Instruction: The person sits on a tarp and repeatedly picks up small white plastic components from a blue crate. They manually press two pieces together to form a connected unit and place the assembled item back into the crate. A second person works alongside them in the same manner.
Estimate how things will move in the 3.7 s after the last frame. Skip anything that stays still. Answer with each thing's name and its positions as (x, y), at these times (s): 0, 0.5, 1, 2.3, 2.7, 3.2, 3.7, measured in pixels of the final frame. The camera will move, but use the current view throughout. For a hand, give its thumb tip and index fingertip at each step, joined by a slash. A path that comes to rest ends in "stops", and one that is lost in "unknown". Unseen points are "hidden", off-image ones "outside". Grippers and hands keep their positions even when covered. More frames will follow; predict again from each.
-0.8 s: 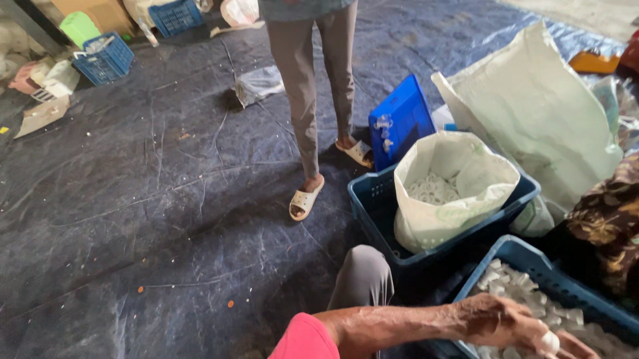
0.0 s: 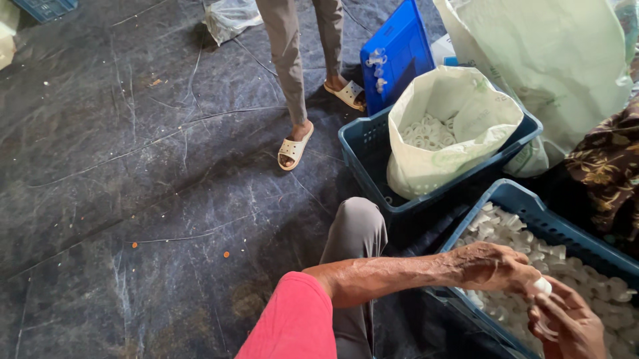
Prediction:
small white plastic cap: (542, 287) (537, 290) (515, 267) hidden hidden hidden hidden
bunch of white plastic rings: (546, 328) (548, 325) (567, 309) (545, 305) (446, 136) hidden hidden
left hand: (523, 293)/(538, 287) (521, 298)/(537, 285) (515, 262)/(521, 270) (496, 296)/(491, 286) (484, 283)/(487, 279) (449, 282)/(468, 276) (465, 299)/(475, 303)
right hand: (550, 296)/(542, 288) (552, 294)/(540, 284) (574, 307)/(574, 286) (583, 291)/(546, 279) (620, 160)/(584, 154) outside/(634, 325) outside/(621, 312)

